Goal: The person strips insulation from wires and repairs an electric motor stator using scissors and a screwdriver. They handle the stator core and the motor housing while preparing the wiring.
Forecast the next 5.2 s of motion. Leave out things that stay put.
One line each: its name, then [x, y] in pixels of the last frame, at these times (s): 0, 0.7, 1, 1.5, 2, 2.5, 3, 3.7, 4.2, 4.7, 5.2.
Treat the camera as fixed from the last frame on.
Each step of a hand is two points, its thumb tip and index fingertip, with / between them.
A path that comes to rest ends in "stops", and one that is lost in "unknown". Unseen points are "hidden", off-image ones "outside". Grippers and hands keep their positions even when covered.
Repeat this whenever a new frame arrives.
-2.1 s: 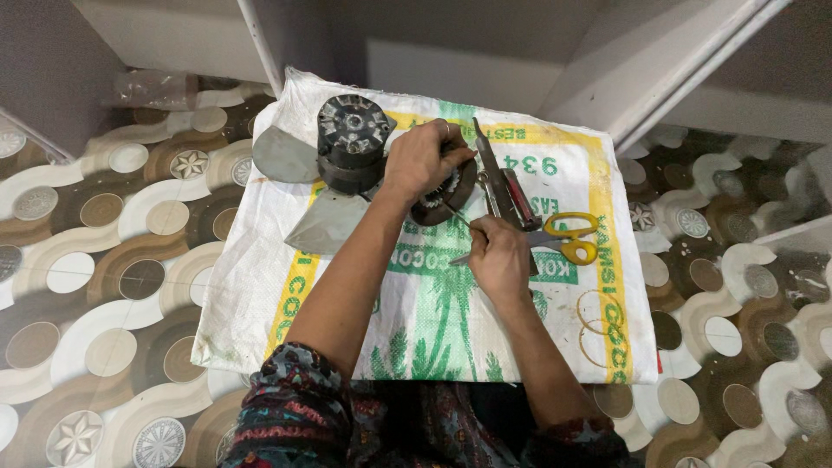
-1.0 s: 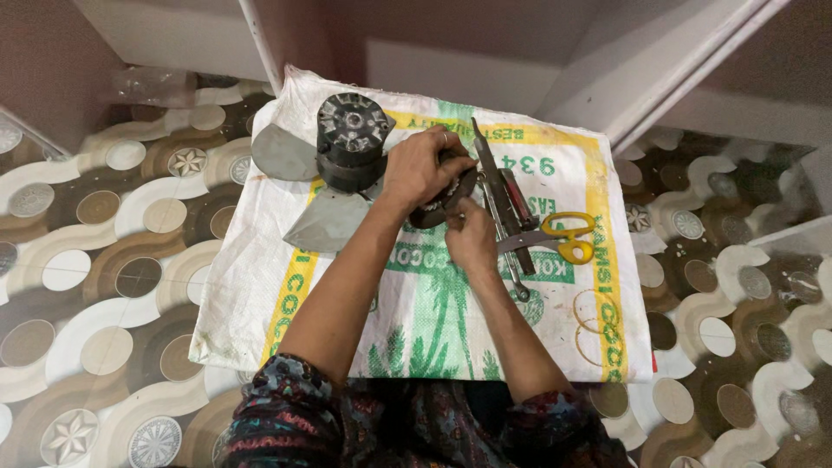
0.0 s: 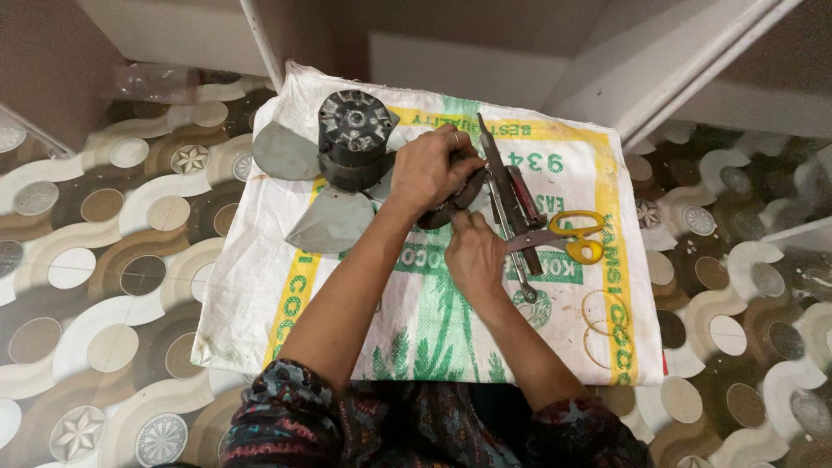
round brown motor stator: [446, 192] [448, 193] [446, 191] [434, 184] [430, 190] [422, 187] [423, 181] stops
thin metal screwdriver: hidden hidden [471, 222] [510, 179] [495, 186] [497, 200] stops
left hand: [480, 164]/[465, 158] [480, 163]/[465, 155] [482, 164]/[467, 157] [432, 151]/[435, 139] [427, 157]/[425, 147] [443, 237]/[425, 193] [437, 222]/[422, 208] [451, 226]/[452, 229] [452, 234]/[453, 234] stops
right hand: [461, 232]/[456, 224] [463, 226]/[455, 214] [458, 218]/[452, 209] [499, 185]/[496, 177] [484, 192]/[486, 185] [448, 236]/[466, 210] [469, 216]/[476, 216] [456, 241]/[457, 234] stops

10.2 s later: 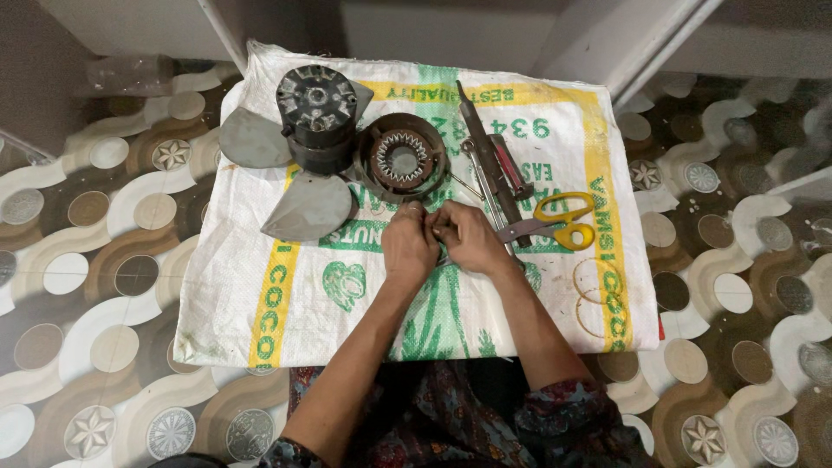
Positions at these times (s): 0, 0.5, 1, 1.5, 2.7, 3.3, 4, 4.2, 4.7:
yellow-handled scissors: [533, 226] [533, 226] [523, 230] [531, 215] [534, 219] [537, 219] [540, 226] [541, 219] [533, 205]
left hand: [428, 218]/[422, 219] [423, 225]/[416, 210] [417, 249]/[416, 240] [420, 251]/[416, 242] [427, 259]/[436, 232] [428, 260]/[433, 243] [429, 256]/[435, 240] [428, 255]/[436, 233] [431, 256]/[432, 238]
right hand: [443, 230]/[434, 223] [439, 221]/[438, 220] [448, 275]/[446, 250] [470, 220]/[452, 219] [465, 220]/[451, 222] [469, 222]/[454, 225] [464, 223]/[451, 222] stops

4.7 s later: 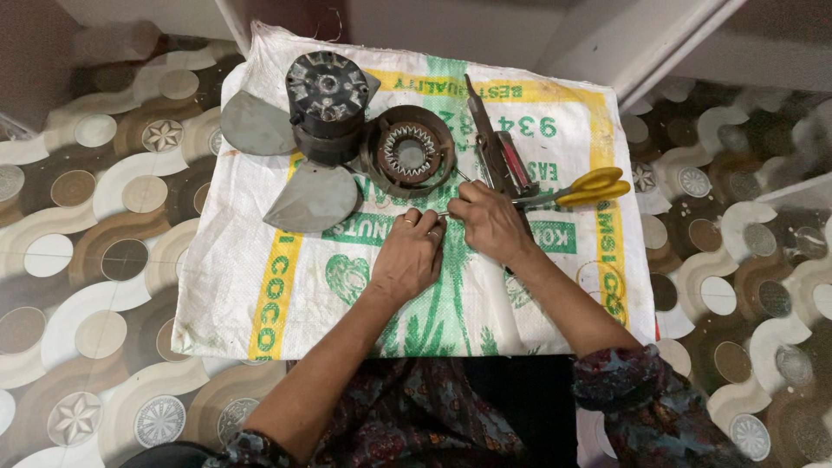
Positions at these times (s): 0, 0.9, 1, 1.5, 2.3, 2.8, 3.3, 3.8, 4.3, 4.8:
yellow-handled scissors: [547, 198] [549, 208] [549, 213] [546, 217] [552, 211] [554, 207] [542, 204] stops
left hand: [438, 246]/[439, 228] [437, 248]/[440, 232] [439, 248]/[440, 233] [438, 247]/[439, 234] [433, 239]/[429, 198] [433, 233]/[432, 203] [411, 229]/[414, 190] [433, 216]/[431, 209] [437, 209]/[440, 209] [443, 213]/[443, 214]
right hand: [470, 212]/[461, 212] [464, 209]/[456, 208] [466, 211]/[451, 205] [460, 213]/[453, 207] [473, 214]/[463, 216] [471, 217]/[464, 220] [439, 216]/[439, 195] [444, 213]/[444, 205] [447, 215]/[447, 209] [448, 217]/[452, 210]

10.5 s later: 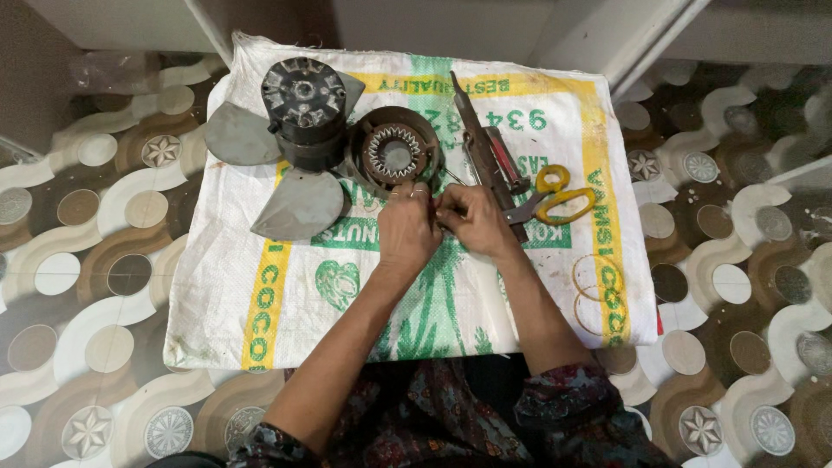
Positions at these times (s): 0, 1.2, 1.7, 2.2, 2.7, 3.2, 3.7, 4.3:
yellow-handled scissors: [528, 209] [520, 204] [548, 213] [527, 203] [526, 191] [527, 191] [526, 201] [529, 200]
left hand: [432, 214]/[424, 201] [415, 246]/[419, 216] [416, 247]/[423, 213] [419, 248]/[425, 217] stops
right hand: [440, 215]/[442, 215] [451, 228]/[442, 221] [467, 201]/[463, 199] [451, 208]/[446, 209] [453, 207]/[452, 208] [466, 208]/[452, 209] [449, 203]/[448, 206] [465, 211]/[452, 213]

